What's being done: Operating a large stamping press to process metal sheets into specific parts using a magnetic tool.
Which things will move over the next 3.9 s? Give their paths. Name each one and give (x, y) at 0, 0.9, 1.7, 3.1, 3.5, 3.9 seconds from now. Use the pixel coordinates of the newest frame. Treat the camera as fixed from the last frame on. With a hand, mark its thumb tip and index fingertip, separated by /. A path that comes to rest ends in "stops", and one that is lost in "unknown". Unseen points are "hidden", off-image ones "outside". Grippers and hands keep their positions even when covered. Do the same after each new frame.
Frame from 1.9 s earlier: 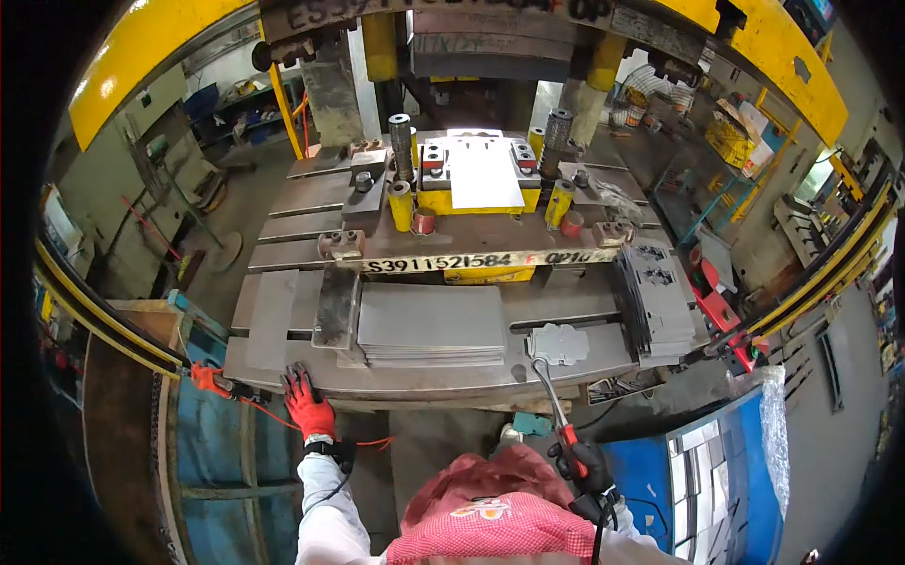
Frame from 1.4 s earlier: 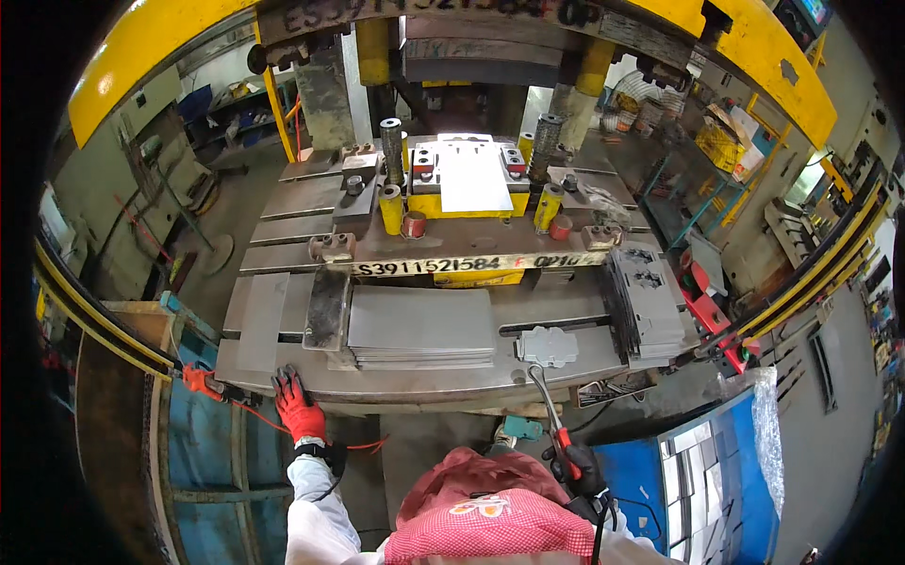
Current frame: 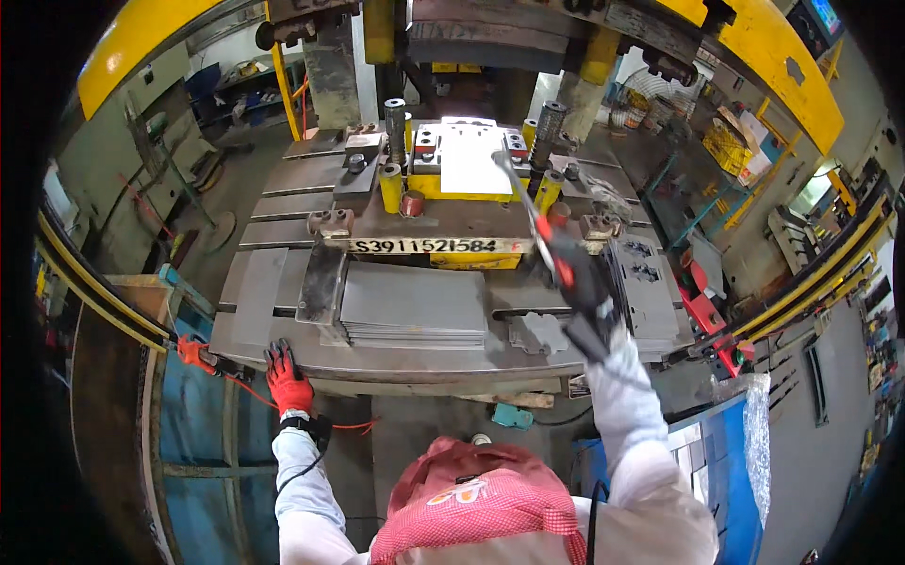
red-handled magnetic pickup tool: (539, 226) (582, 377) (540, 348) (531, 197) (574, 370) (566, 443)
rectangular metal sheet: (472, 157) (472, 157) (445, 309) (477, 173) stops
left hand: (300, 375)/(284, 345) (485, 222)/(483, 211) (395, 246)/(409, 234) (462, 202)/(482, 201) stops
right hand: (555, 240)/(538, 241) (592, 400)/(581, 387) (572, 377)/(557, 332) (550, 208)/(534, 205) (588, 394)/(571, 378) (575, 457)/(561, 452)

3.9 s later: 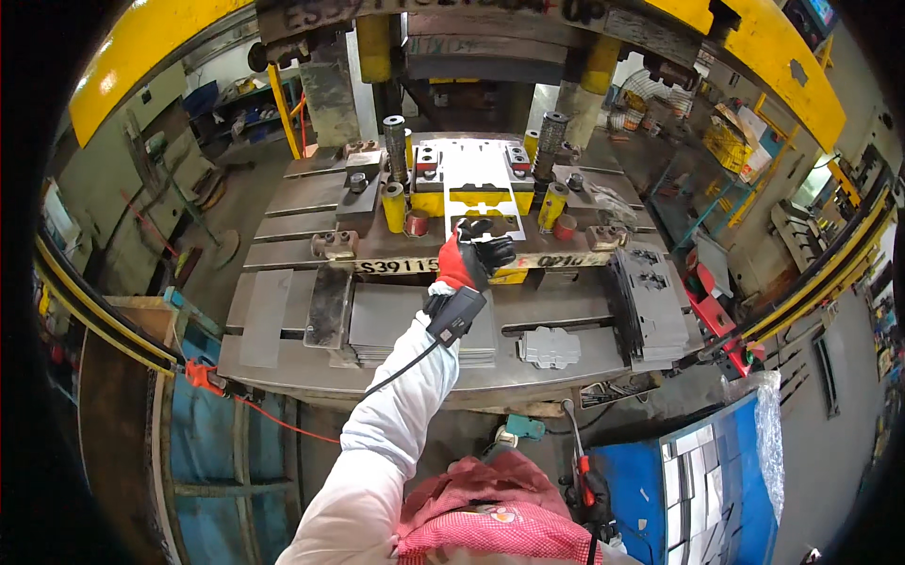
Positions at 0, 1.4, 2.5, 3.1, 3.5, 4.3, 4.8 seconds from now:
red-handled magnetic pickup tool: (580, 455) (574, 434) (600, 369) (589, 373) (522, 330) (581, 389) (564, 278)
rectangular metal sheet: (478, 184) (477, 183) (301, 326) hidden hidden hidden hidden
rectangular metal sheet: (403, 316) (403, 316) (403, 316) (403, 316) (403, 316) (485, 261) (485, 189)
small stamped metal part: hidden hidden (548, 310) (548, 346) stops
left hand: (468, 219)/(488, 222) (463, 216)/(488, 221) (324, 424)/(299, 395) (220, 441)/(223, 439) (408, 402)/(403, 389) (458, 310)/(462, 289) (450, 214)/(451, 207)
right hand: (589, 469)/(575, 464) (586, 459)/(570, 449) (622, 391)/(599, 377) (606, 395)/(590, 378) (544, 343)/(525, 335) (603, 411)/(580, 383) (592, 294)/(564, 291)

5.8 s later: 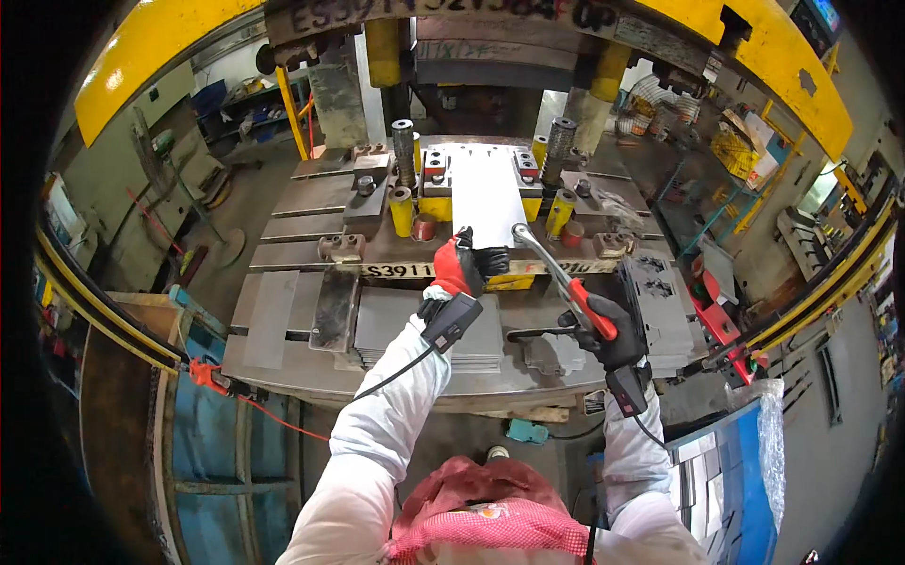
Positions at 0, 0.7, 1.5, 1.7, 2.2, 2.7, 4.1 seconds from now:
red-handled magnetic pickup tool: (570, 282) (572, 284) (570, 286) (560, 285) (564, 287) (541, 184) (571, 421)
rectangular metal sheet: (486, 194) (488, 194) (491, 205) (482, 220) (486, 193) (486, 201) (486, 180)
small stamped metal part: hidden hidden hidden hidden hidden (493, 141) (551, 355)
left hand: (466, 231)/(478, 231) (464, 228)/(480, 229) (464, 227)/(485, 230) (459, 230)/(485, 237) (463, 228)/(479, 239) (461, 238)/(468, 237) (288, 377)/(261, 371)
right hand: (599, 299)/(573, 296) (600, 299)/(574, 297) (597, 302)/(571, 299) (591, 302)/(566, 299) (590, 305)/(569, 296) (560, 204)/(548, 198) (590, 444)/(569, 431)

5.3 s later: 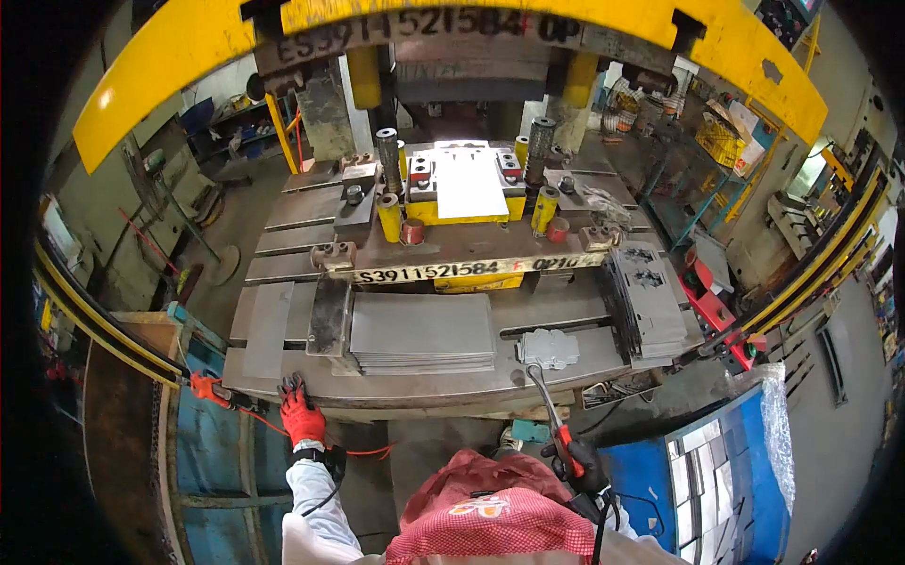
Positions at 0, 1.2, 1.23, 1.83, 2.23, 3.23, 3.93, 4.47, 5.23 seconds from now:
red-handled magnetic pickup tool: (557, 424) (544, 339) (541, 314) (554, 208) (584, 388) (555, 336) (514, 213) (552, 225) (584, 418)
rectangular metal sheet: (470, 181) (470, 181) (470, 181) (470, 181) (459, 180) (488, 288) (473, 189) stops
small stamped metal part: hidden hidden hidden (486, 153) (536, 346) hidden (547, 346) stops
left hand: (315, 408)/(298, 384) (315, 407)/(298, 384) (314, 407)/(297, 385) (424, 309)/(402, 278) (467, 205)/(469, 207) (414, 177)/(436, 191) (451, 231)/(471, 226) (455, 225)/(474, 227) (456, 224)/(473, 227)
right hand: (576, 446)/(555, 436) (562, 361)/(544, 345) (556, 341)/(540, 326) (576, 227)/(552, 222) (599, 409)/(584, 404) (574, 360)/(554, 328) (530, 219)/(517, 227) (566, 242)/(548, 236) (599, 440)/(581, 434)

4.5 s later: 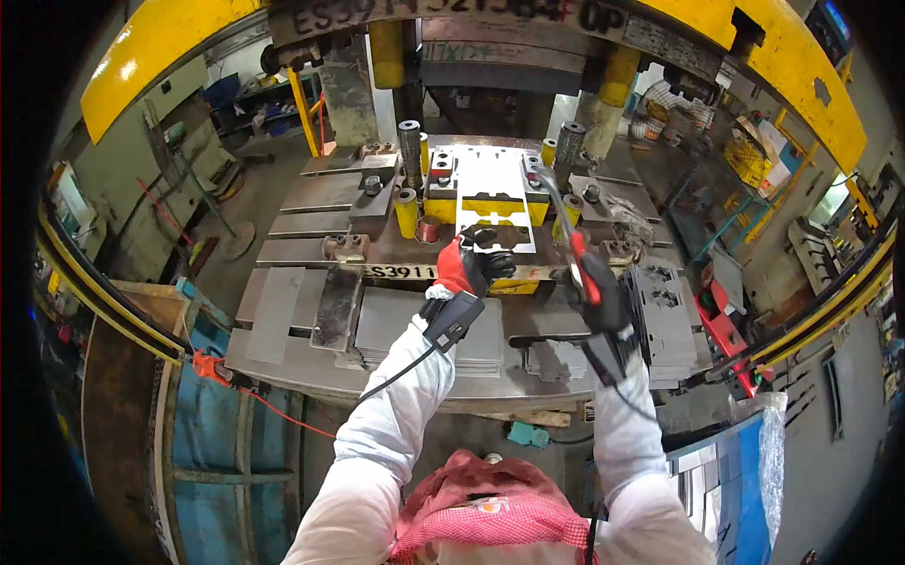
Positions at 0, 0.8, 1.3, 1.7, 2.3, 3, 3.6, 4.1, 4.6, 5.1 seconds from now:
red-handled magnetic pickup tool: (571, 237) (583, 435) (587, 458) (587, 460) (580, 464) (544, 199) (615, 367) (595, 404) (538, 338) (581, 430)
rectangular metal sheet: (492, 192) (489, 192) (490, 193) (490, 193) (484, 220) (493, 195) (385, 300) (138, 453) hidden hidden
small stamped metal part: hidden hidden hidden hidden hidden hidden (568, 299) (552, 359) stops
left hand: (471, 228)/(491, 231) (473, 227)/(489, 231) (475, 228)/(488, 231) (471, 228)/(487, 233) (459, 224)/(486, 230) (468, 237)/(491, 242) (357, 399)/(355, 373) (176, 440)/(179, 427) (411, 402)/(423, 389) (444, 383)/(441, 364)
right hand: (584, 257)/(566, 248) (596, 459)/(578, 451) (599, 480)/(582, 471) (595, 478)/(581, 471) (591, 482)/(568, 484) (559, 222)/(543, 214) (632, 388)/(610, 369) (607, 424)/(595, 409) (560, 354)/(544, 346) (604, 448)/(579, 420)

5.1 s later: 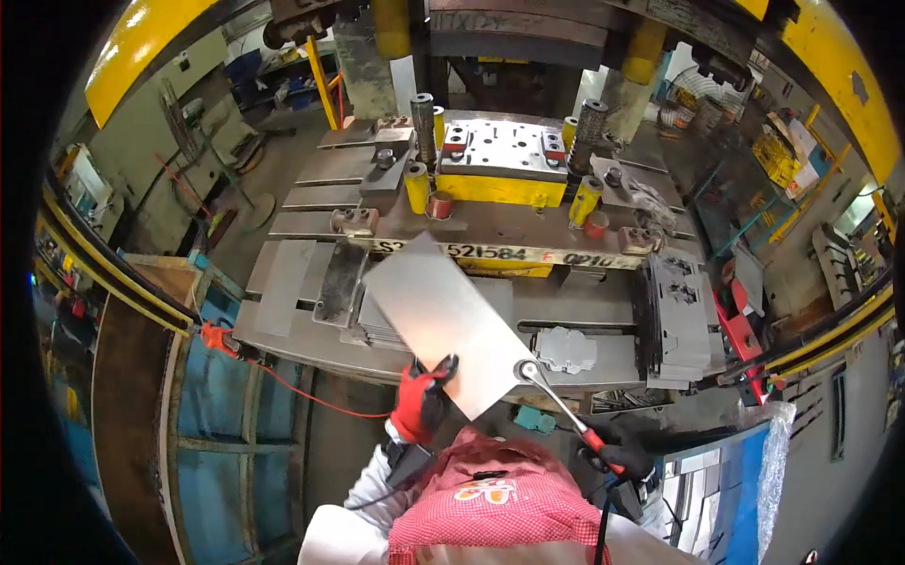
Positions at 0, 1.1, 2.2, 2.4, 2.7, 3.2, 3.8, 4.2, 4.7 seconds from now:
red-handled magnetic pickup tool: (580, 427) (574, 292) (572, 291) (579, 293) (573, 294) (567, 295) (543, 171) (598, 386) (596, 412)
rectangular metal sheet: (450, 323) (498, 178) (495, 177) (504, 178) (498, 206) (497, 176) (501, 188) (490, 191) (501, 160)
small stamped metal part: hidden hidden hidden hidden hidden hidden (496, 135) (559, 315) (560, 348)
left hand: (445, 366)/(443, 347) (479, 216)/(495, 218) (476, 211)/(491, 211) (479, 211)/(493, 210) (473, 213)/(488, 212) (478, 215)/(489, 218) (472, 211)/(486, 219) (461, 225)/(476, 226) (477, 176)/(491, 179)
right hand: (601, 448)/(580, 416) (604, 316)/(578, 309) (602, 315)/(576, 306) (604, 318)/(580, 305) (600, 318)/(575, 304) (592, 318)/(570, 306) (565, 172)/(548, 175) (611, 412)/(601, 389) (603, 433)/(597, 415)

